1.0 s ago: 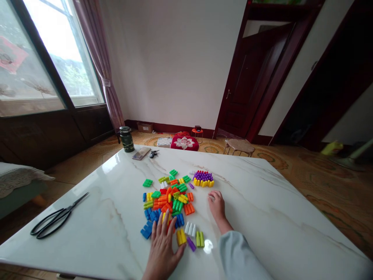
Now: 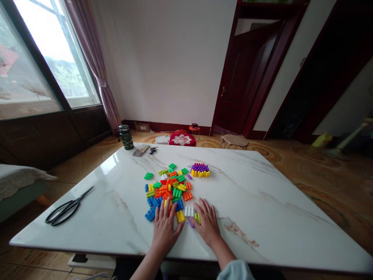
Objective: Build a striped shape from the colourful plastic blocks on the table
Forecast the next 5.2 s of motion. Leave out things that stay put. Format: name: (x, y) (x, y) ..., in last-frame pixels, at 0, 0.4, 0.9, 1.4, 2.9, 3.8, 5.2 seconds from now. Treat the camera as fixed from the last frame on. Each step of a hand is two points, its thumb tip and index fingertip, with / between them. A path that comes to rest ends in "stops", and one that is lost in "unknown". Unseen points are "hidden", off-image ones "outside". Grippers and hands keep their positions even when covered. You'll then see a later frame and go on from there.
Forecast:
white triple block: (189, 211) (189, 211) (189, 211) (189, 211) (181, 204) hidden hidden
yellow double block: (182, 187) (182, 187) (182, 187) hidden (193, 211) (191, 176) (193, 175)
left hand: (180, 220)/(176, 204) (178, 219)/(176, 203) (172, 204)/(176, 193) (185, 190)/(190, 189) (185, 227)/(188, 206) (183, 224)/(185, 204) (183, 224)/(185, 204)
right hand: (191, 218)/(194, 204) (192, 217)/(194, 204) (192, 217)/(194, 204) (193, 217)/(194, 205) (197, 215)/(197, 213) (195, 176)/(197, 179) (198, 182)/(198, 183)

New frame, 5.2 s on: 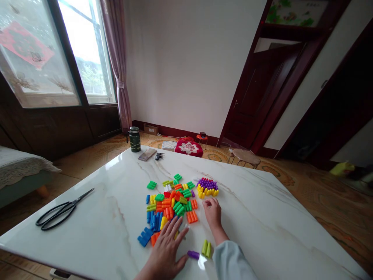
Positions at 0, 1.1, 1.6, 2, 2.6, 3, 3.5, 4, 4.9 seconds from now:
purple single block: (194, 254) (194, 254) (194, 254) (194, 254) (194, 254) (194, 254) (190, 239) stops
lime green double block: (207, 249) (207, 249) (207, 249) (207, 249) (207, 249) (207, 249) (197, 240) (200, 243) (200, 243)
yellow double block: hidden hidden hidden hidden hidden hidden hidden (171, 237) (181, 244)
left hand: (184, 254)/(189, 228) (185, 255)/(189, 229) (185, 256)/(189, 229) (185, 257)/(189, 228) (185, 257)/(187, 227) (185, 255)/(188, 229) (178, 244)/(184, 228) (165, 224)/(161, 221) (173, 237)/(178, 233)
right hand: (204, 201)/(205, 201) (200, 204)/(198, 196) (199, 203)/(197, 200) (187, 207)/(189, 196) (176, 211)/(177, 201) (197, 260)/(199, 228) (190, 240)/(196, 218) stops

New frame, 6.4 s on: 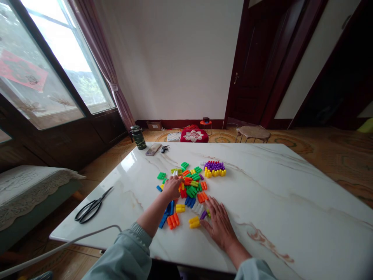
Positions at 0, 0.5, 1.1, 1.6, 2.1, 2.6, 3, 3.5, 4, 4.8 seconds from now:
yellow double block: (181, 187) (182, 185) (198, 210) (187, 204) (193, 220) (225, 208) (220, 187) (216, 176) stops
red block: (184, 194) (185, 191) (206, 215) (209, 210) hidden hidden hidden hidden hidden hidden
left hand: (176, 193)/(184, 182) (181, 191)/(185, 180) (200, 216)/(201, 210) (189, 208)/(186, 206) (190, 221)/(190, 221) (206, 250)/(210, 244) (200, 240)/(207, 233) stops
right hand: (201, 220)/(205, 201) (202, 219)/(207, 198) (206, 218)/(203, 208) (212, 213)/(210, 213) (196, 219)/(194, 207) (225, 210)/(226, 204) (221, 187)/(221, 183) (218, 179)/(219, 178) (214, 181)/(213, 179) (215, 207)/(212, 195)

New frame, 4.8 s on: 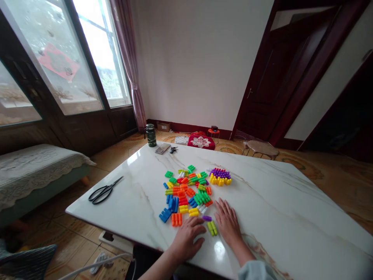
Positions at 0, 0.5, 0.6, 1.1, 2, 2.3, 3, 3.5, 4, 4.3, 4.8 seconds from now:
left hand: (201, 241)/(208, 235) (168, 188)/(167, 179) (169, 187)/(168, 178) (171, 184)/(171, 179) (177, 185)/(180, 184) (194, 179)/(196, 177) (203, 174)/(202, 172) (197, 177)/(197, 175) (190, 217)/(192, 210) (196, 220)/(194, 207) (197, 217)/(197, 210)

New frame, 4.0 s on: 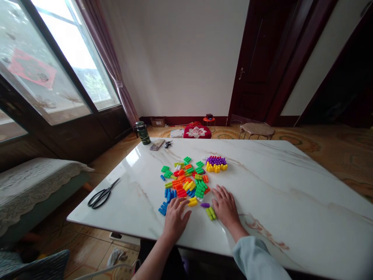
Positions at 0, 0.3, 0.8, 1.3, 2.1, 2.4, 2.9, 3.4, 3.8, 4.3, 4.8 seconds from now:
left hand: (187, 208)/(190, 201) (195, 209)/(191, 197) (195, 206)/(195, 200) (194, 206)/(194, 202) (193, 204)/(192, 203) (192, 204)/(192, 203) (192, 204)/(192, 203) (190, 200)/(190, 199) stops
right hand: (216, 200)/(212, 190) (216, 200)/(213, 190) (216, 200)/(213, 190) (217, 200)/(213, 190) (217, 200)/(213, 190) (216, 200)/(213, 190) (216, 200)/(213, 190) (216, 200)/(213, 190) (204, 185)/(199, 179) (193, 184)/(188, 184) (226, 182)/(226, 180)

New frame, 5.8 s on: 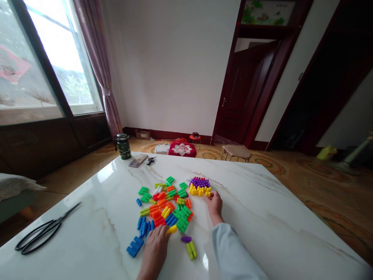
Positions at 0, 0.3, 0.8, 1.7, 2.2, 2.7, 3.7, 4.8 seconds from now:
purple single block: (186, 239) (186, 239) (186, 239) (186, 239) (186, 239) (186, 239) (186, 239) (181, 233)
lime green double block: (192, 250) (192, 250) (192, 250) (192, 250) (192, 250) (192, 250) (192, 250) (173, 240)
yellow double block: (172, 229) (172, 230) (172, 230) (171, 232) (171, 234) (210, 219) (210, 193) (208, 196)
left hand: (169, 234)/(169, 231) (169, 234)/(169, 230) (170, 234)/(169, 231) (169, 234)/(170, 234) (170, 235)/(172, 235) (170, 235)/(171, 236) (171, 235)/(171, 239) (164, 238)/(170, 232)
right hand: (207, 197)/(209, 196) (206, 199)/(207, 203) (204, 200)/(203, 198) (200, 218)/(198, 219) (178, 236)/(170, 233) (212, 218)/(213, 217) (214, 197)/(213, 190) (183, 248)/(177, 243)

